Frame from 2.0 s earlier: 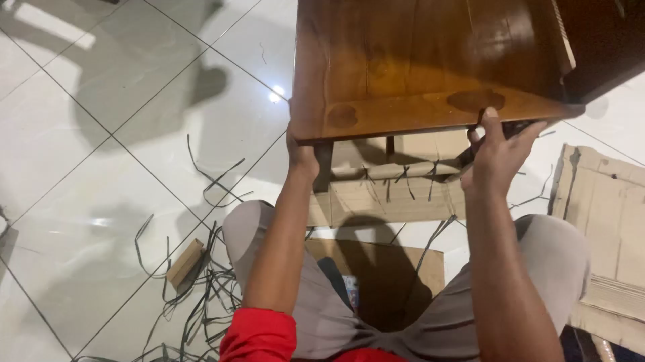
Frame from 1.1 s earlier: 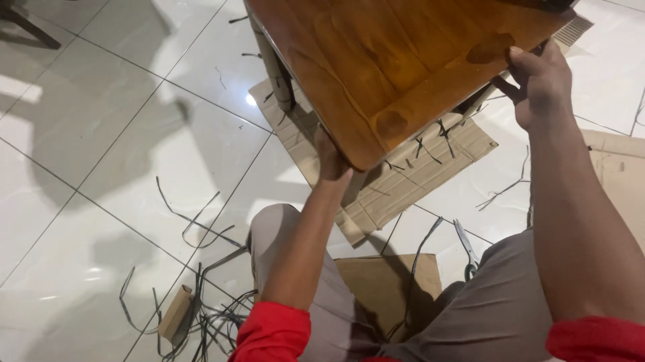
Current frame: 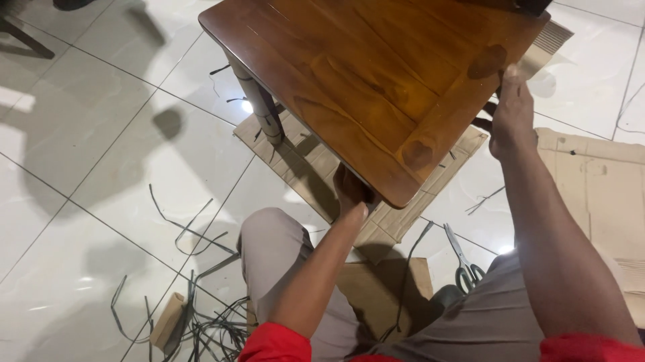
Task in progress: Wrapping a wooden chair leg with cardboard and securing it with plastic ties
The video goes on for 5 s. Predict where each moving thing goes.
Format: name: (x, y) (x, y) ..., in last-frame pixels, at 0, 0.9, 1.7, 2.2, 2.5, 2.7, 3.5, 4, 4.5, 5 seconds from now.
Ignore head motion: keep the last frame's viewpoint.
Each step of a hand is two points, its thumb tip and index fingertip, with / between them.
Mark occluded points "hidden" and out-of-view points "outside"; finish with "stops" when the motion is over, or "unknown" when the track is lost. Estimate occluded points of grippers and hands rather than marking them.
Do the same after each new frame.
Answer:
wooden chair: (378, 80) (380, 93) stops
black plastic tie: hidden hidden hidden (281, 259) (285, 254) (283, 254) (284, 257) (286, 227) (281, 225) (265, 234)
left hand: (350, 162)/(360, 156) (343, 204)/(342, 206) (298, 244)/(297, 243) (277, 269)/(273, 262) (279, 262)/(274, 255) (278, 264)/(274, 259) (276, 263)/(276, 261) (282, 224)/(284, 220) (258, 218)/(256, 214) (212, 235)/(208, 236)
right hand: (520, 69)/(496, 70) (385, 202)/(372, 206) (316, 255)/(316, 255) (307, 263)/(310, 260) (310, 262)/(312, 258) (312, 262)/(312, 259) (310, 263)/(308, 259) (304, 241)/(299, 234) (307, 232)/(306, 238) (332, 222)/(335, 227)

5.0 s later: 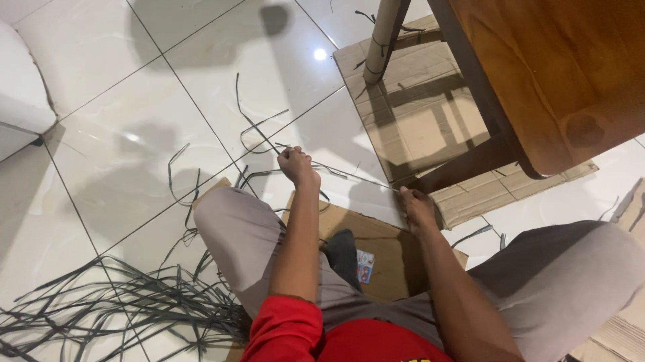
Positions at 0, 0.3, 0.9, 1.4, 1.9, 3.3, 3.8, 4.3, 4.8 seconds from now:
black plastic tie: (338, 171) (323, 167) (380, 170) (394, 187) (437, 231) (455, 255) (459, 250) (476, 240) (471, 230)
corrugated cardboard strip: hidden hidden hidden hidden (643, 349) (643, 349) outside (528, 242) (517, 233)
corrugated cardboard strip: hidden hidden hidden hidden hidden outside outside (567, 253) (552, 242)
left hand: (292, 150)/(289, 149) (308, 151)/(305, 149) (370, 162)/(373, 161) (382, 155)/(380, 154) (414, 195)/(404, 195) (467, 258)/(467, 259) (472, 253)/(471, 254) (486, 241)/(488, 234) (480, 232)/(483, 227)
right hand: (403, 188)/(402, 194) (414, 209)/(420, 207) (385, 186)/(381, 193) (412, 200)/(408, 207) (448, 241)/(441, 249) (587, 318)/(581, 334) (579, 316)/(577, 317) (484, 263)/(484, 268) (480, 248)/(478, 256)

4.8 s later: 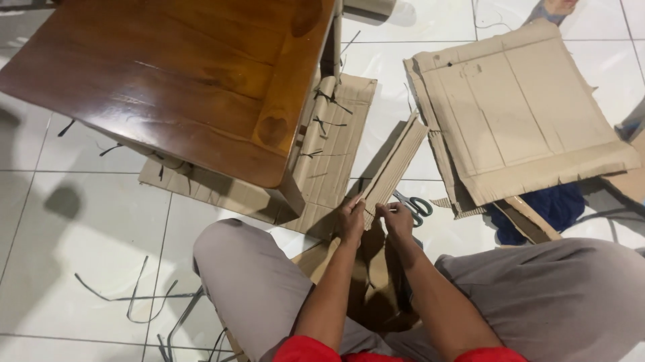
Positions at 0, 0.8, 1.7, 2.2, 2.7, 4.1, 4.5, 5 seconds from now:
corrugated cardboard strip: (393, 164) (382, 143) (310, 198) (289, 184) (283, 182) (279, 178) (277, 178) (272, 176)
corrugated cardboard strip: (402, 168) (400, 155) (354, 185) stops
left hand: (364, 200)/(363, 192) (354, 199)/(359, 184) (331, 201)/(294, 201) (292, 184)/(264, 179) (297, 184)/(254, 176) (300, 168)/(271, 165) (299, 174)/(272, 164) (291, 176)/(273, 169)
right hand: (377, 206)/(383, 209) (386, 160)/(381, 167) (315, 199)/(311, 199) (305, 209)/(308, 190) (299, 198)/(294, 178) (320, 163)/(319, 148) (294, 188)/(285, 176) (264, 194)/(275, 177)

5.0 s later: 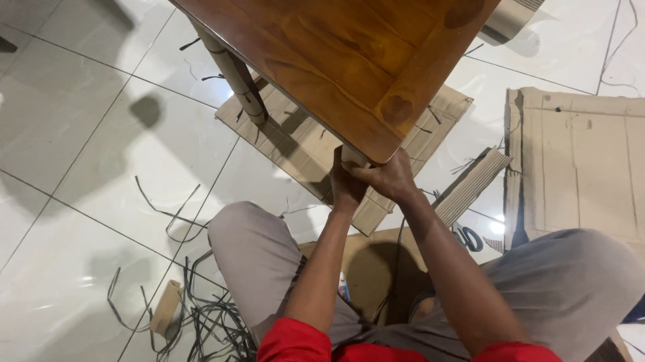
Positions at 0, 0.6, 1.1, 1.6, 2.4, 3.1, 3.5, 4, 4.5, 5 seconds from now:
black plastic tie: hidden (337, 165) (337, 169) (342, 179) (355, 170) (371, 169) (366, 173) (367, 175) (364, 186) (364, 185)
corrugated cardboard strip: (354, 158) (347, 176) (349, 173) (355, 161) (358, 156) (352, 157) stops
left hand: (372, 165)/(355, 151) (331, 141)/(345, 133) (328, 139)/(333, 133) (347, 164)/(345, 162) (361, 163)/(356, 166) (372, 160)/(365, 169) (369, 164)/(364, 169) (369, 169)/(363, 174) (370, 180)/(370, 183) (365, 191)/(365, 184)
right hand: (349, 171)/(365, 159) (343, 170)/(358, 154) (345, 174)/(360, 158) (345, 170)/(366, 170) (369, 166)/(393, 158) (382, 160)/(384, 164) (380, 175)/(375, 165) (375, 186)/(369, 178) (370, 204)/(364, 206) (362, 172)/(365, 180)

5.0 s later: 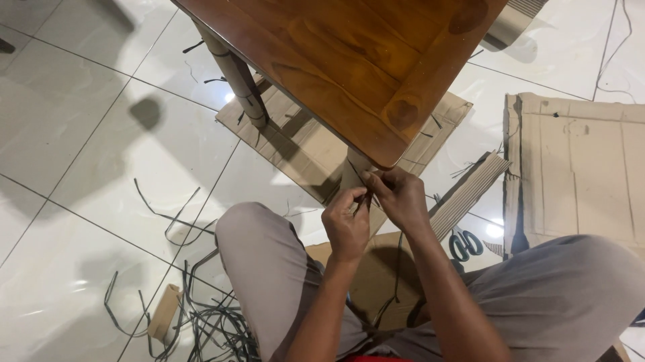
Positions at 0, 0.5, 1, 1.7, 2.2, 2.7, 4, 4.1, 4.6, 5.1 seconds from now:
black plastic tie: (368, 191) (365, 189) (363, 184) (365, 179) (362, 177) (364, 175) (361, 167) (361, 166) stops
left hand: (369, 197)/(368, 190) (362, 195)/(358, 192) (359, 189)/(359, 187) (361, 173)/(360, 178) (342, 174)/(351, 183) (364, 187)/(361, 178) (330, 159)/(340, 169) (331, 158)/(341, 169) (336, 154)/(343, 170) (339, 171)/(350, 178)
right hand: (366, 177)/(369, 186) (369, 175)/(366, 188) (370, 193)/(366, 183) (372, 182)/(369, 183) (369, 185)/(370, 184) (378, 192)/(372, 186) (398, 166)/(394, 173) (402, 166)/(398, 170) (402, 147)/(400, 147) (402, 143)/(395, 137)

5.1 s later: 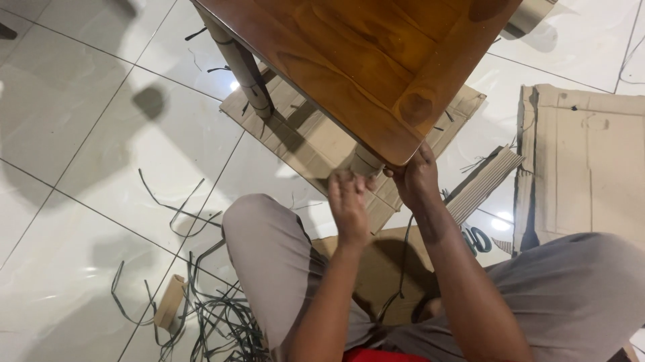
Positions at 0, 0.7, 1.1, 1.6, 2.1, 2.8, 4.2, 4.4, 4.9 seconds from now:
left hand: (343, 172)/(355, 179) (333, 153)/(340, 167) (345, 164)/(358, 174) (354, 172)/(368, 180) (361, 179)/(375, 188) (371, 172)/(369, 176) (370, 168)/(370, 168) (370, 168)/(369, 169) (365, 169)/(365, 166)
right hand: (407, 141)/(400, 135) (401, 146)/(395, 133) (384, 169)/(388, 170) (380, 180)/(380, 175) (378, 182)/(372, 172) (376, 172)/(379, 177) (381, 169)/(378, 169) (381, 170)/(377, 170) (377, 175)/(374, 173)

